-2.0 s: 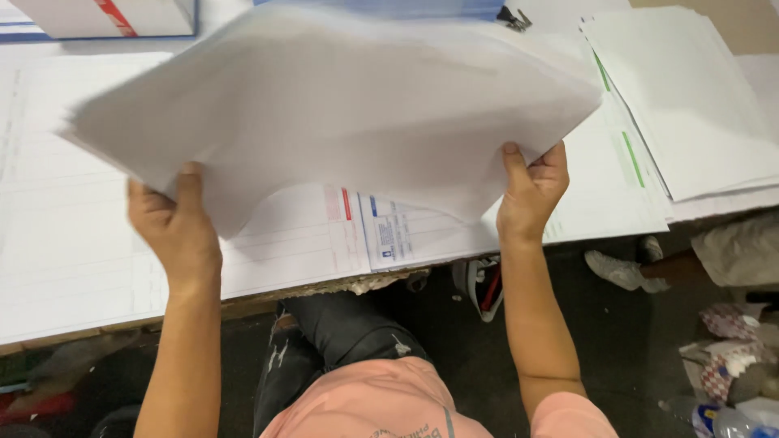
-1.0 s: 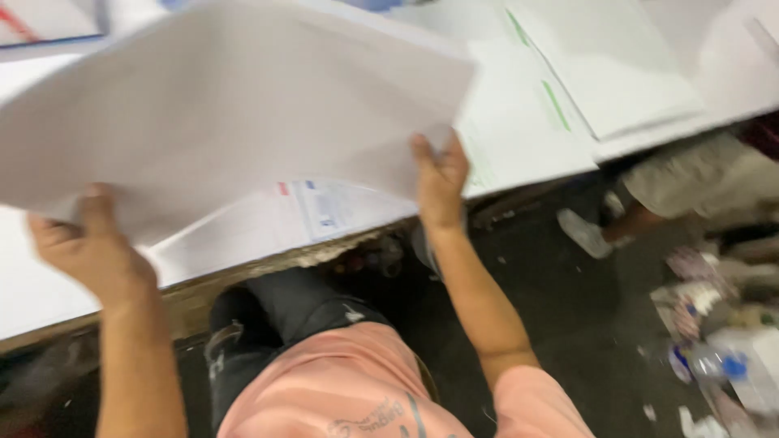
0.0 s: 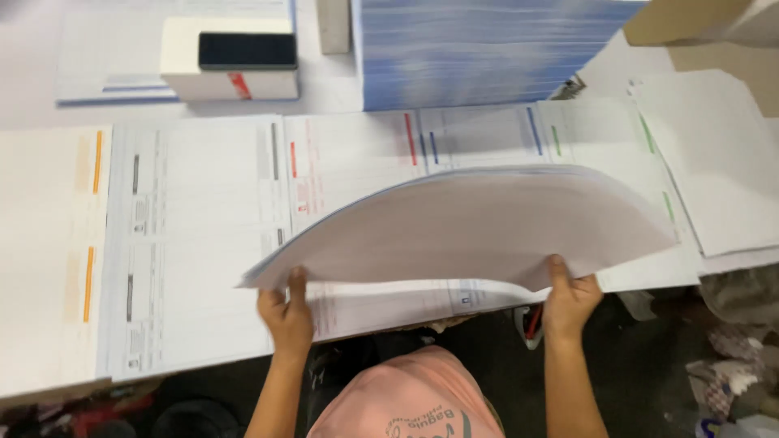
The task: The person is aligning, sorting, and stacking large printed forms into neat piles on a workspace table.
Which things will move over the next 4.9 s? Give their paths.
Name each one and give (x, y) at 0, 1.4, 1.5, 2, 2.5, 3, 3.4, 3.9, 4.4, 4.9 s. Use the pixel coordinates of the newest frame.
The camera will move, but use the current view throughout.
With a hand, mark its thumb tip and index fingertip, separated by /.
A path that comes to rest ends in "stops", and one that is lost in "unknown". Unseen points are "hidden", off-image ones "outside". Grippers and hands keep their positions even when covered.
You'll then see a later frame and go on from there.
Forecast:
stack of large printed forms: (463, 229) (713, 151) (673, 144) (677, 159) (688, 148) (665, 164) (666, 165) (686, 153) (715, 158) outside
pile of white paper sheets: (712, 158) (712, 158) (712, 158) (712, 158) (712, 158) (712, 158) (710, 154) (734, 139) (759, 144) hidden
left hand: (299, 276)/(302, 274) (693, 60)/(722, 20) (730, 64)/(774, 16) (631, 162)/(631, 149) (665, 142)/(651, 132) (635, 96)/(625, 77) (646, 80)/(610, 79) (677, 77)/(639, 71) (659, 99)/(635, 85) (700, 136)/(677, 136)
right hand: (555, 263)/(560, 258) (709, 256)/(703, 248) (700, 233)/(698, 228) (695, 229)/(693, 227) (724, 233)/(709, 228) (702, 243)/(693, 244) (717, 230)/(707, 232) (727, 209)/(716, 218) outside outside

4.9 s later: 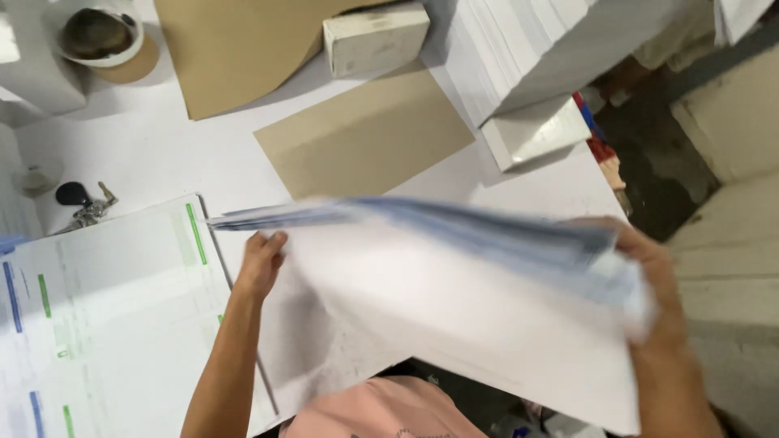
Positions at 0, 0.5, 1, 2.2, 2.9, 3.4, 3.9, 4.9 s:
stack of large printed forms: (444, 286) (386, 259) (388, 263) (436, 236) (400, 265) (402, 270) (392, 278) (444, 277)
left hand: (278, 233)/(278, 225) (304, 272)/(283, 262) (330, 271)/(306, 247) (314, 317)/(300, 301) (332, 303)/(308, 261) (327, 305)/(303, 262) (328, 284)/(308, 262) (298, 339)/(258, 331)
right hand: (565, 258)/(557, 230) (451, 215)/(454, 194) (431, 227)/(433, 199) (468, 203)/(470, 180) (459, 208)/(452, 193) (459, 229)/(446, 203) (439, 235)/(437, 208) (566, 223)/(600, 189)

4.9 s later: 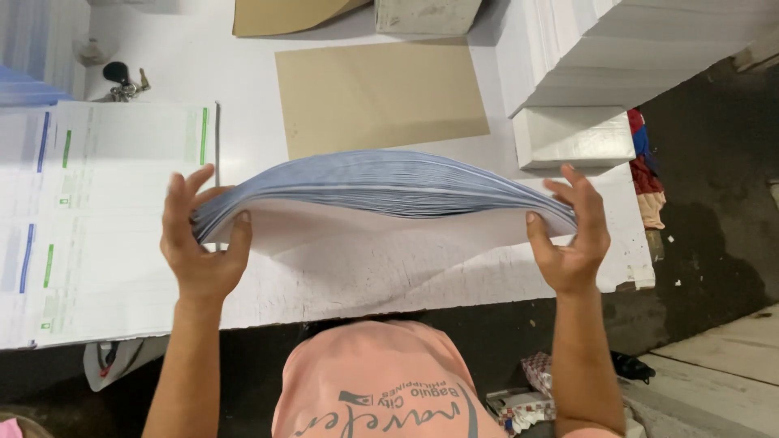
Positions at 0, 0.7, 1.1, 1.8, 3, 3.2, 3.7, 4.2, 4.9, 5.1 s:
stack of large printed forms: (383, 207) (379, 204) (385, 192) (357, 231) (367, 236) (364, 220) (384, 211) (396, 188) (387, 201) (385, 199)
left hand: (239, 214)/(196, 175) (260, 210)/(201, 160) (261, 207)/(242, 175) (280, 212)/(269, 192) (279, 209)/(270, 198) (243, 219)/(242, 214) (245, 227)/(214, 186) (264, 177)/(246, 149) (269, 209)/(254, 185) (274, 215)/(257, 185)
right hand: (534, 212)/(571, 178) (508, 222)/(542, 165) (503, 207)/(516, 182) (460, 231)/(434, 214) (449, 205)/(460, 195) (494, 214)/(501, 217) (544, 223)/(553, 209) (535, 182)/(551, 163) (518, 193)/(532, 172) (514, 199)/(527, 177)

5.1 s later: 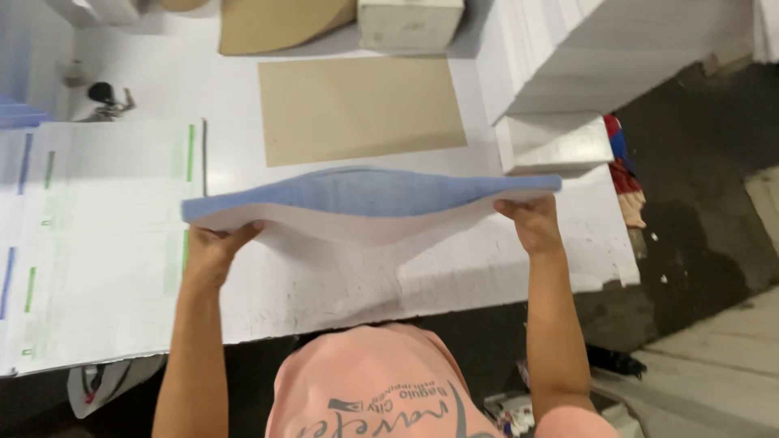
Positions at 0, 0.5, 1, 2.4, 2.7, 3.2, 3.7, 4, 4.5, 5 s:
left hand: (263, 226)/(245, 197) (260, 221)/(245, 203) (252, 228)/(232, 202) (245, 222)/(226, 207) (244, 224)/(225, 208) (242, 225)/(223, 209) (242, 224)/(222, 209) (244, 225)/(225, 208) (246, 219)/(231, 203) (253, 214)/(244, 203)
right hand: (497, 202)/(508, 179) (508, 200)/(561, 149) (514, 209)/(523, 164) (516, 195)/(509, 199) (517, 200)/(527, 199) (520, 205)/(526, 200) (509, 201)/(517, 195) (512, 198)/(517, 193) (493, 198)/(499, 175) (502, 191)/(515, 168)

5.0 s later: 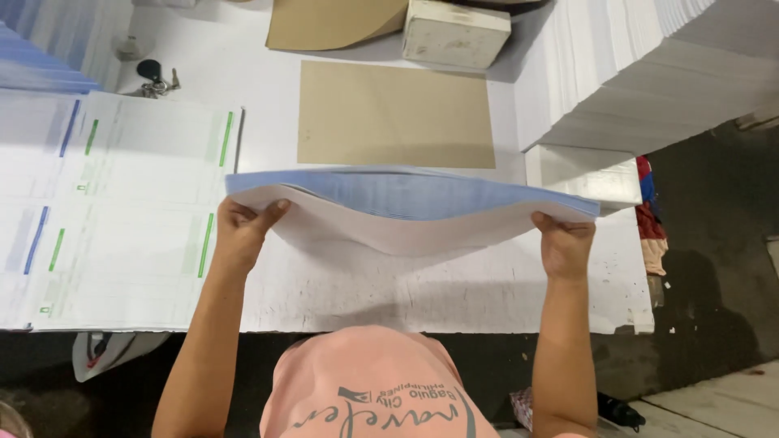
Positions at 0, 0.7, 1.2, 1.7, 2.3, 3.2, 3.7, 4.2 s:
stack of large printed forms: (408, 211) (403, 195) (390, 218) (390, 216) (392, 223) (398, 195) (392, 208) (389, 210)
left hand: (286, 202)/(279, 190) (298, 196)/(286, 187) (329, 182)/(291, 159) (385, 186)/(367, 158) (340, 270)/(361, 273) (342, 139)/(330, 125) (359, 144)/(338, 121) (350, 154)/(353, 128)
right hand: (531, 214)/(548, 193) (508, 221)/(517, 207) (471, 214)/(478, 207) (472, 214)/(477, 209) (475, 211)/(476, 213) (430, 289)/(422, 290) (453, 138)/(455, 129) (433, 159)/(439, 136)

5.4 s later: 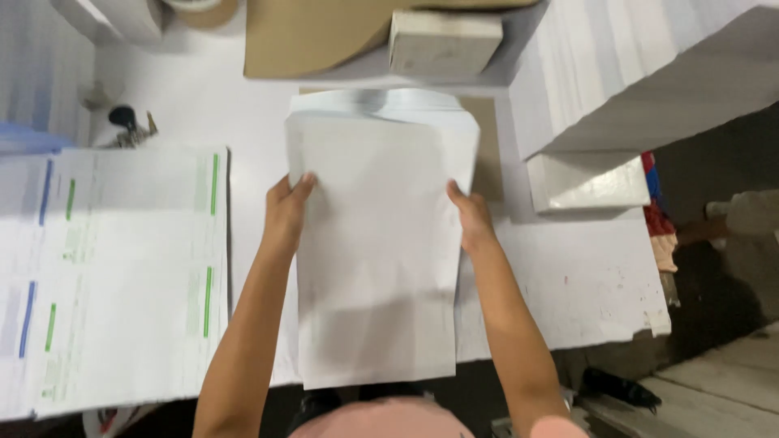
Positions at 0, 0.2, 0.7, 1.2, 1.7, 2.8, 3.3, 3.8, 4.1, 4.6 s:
stack of large printed forms: (380, 237) (406, 171) (434, 242) (397, 241) (378, 170) (404, 258) (402, 259) (423, 279) (420, 282) (408, 274)
left hand: (311, 178)/(317, 178) (288, 188)/(300, 184) (298, 260)/(303, 235) (279, 261)/(284, 243) (265, 181)/(262, 165) (300, 217)/(288, 212) (291, 240)/(287, 230) (269, 279)/(270, 274) (267, 290)/(265, 278) (263, 291)/(260, 273)
right hand: (447, 187)/(441, 193) (513, 210)/(496, 217) (560, 280)/(571, 237) (506, 250)/(510, 240) (475, 150)/(503, 118) (505, 245)/(500, 237) (510, 256)/(515, 241) (558, 286)/(579, 263) (547, 281)/(565, 259) (521, 280)/(532, 258)

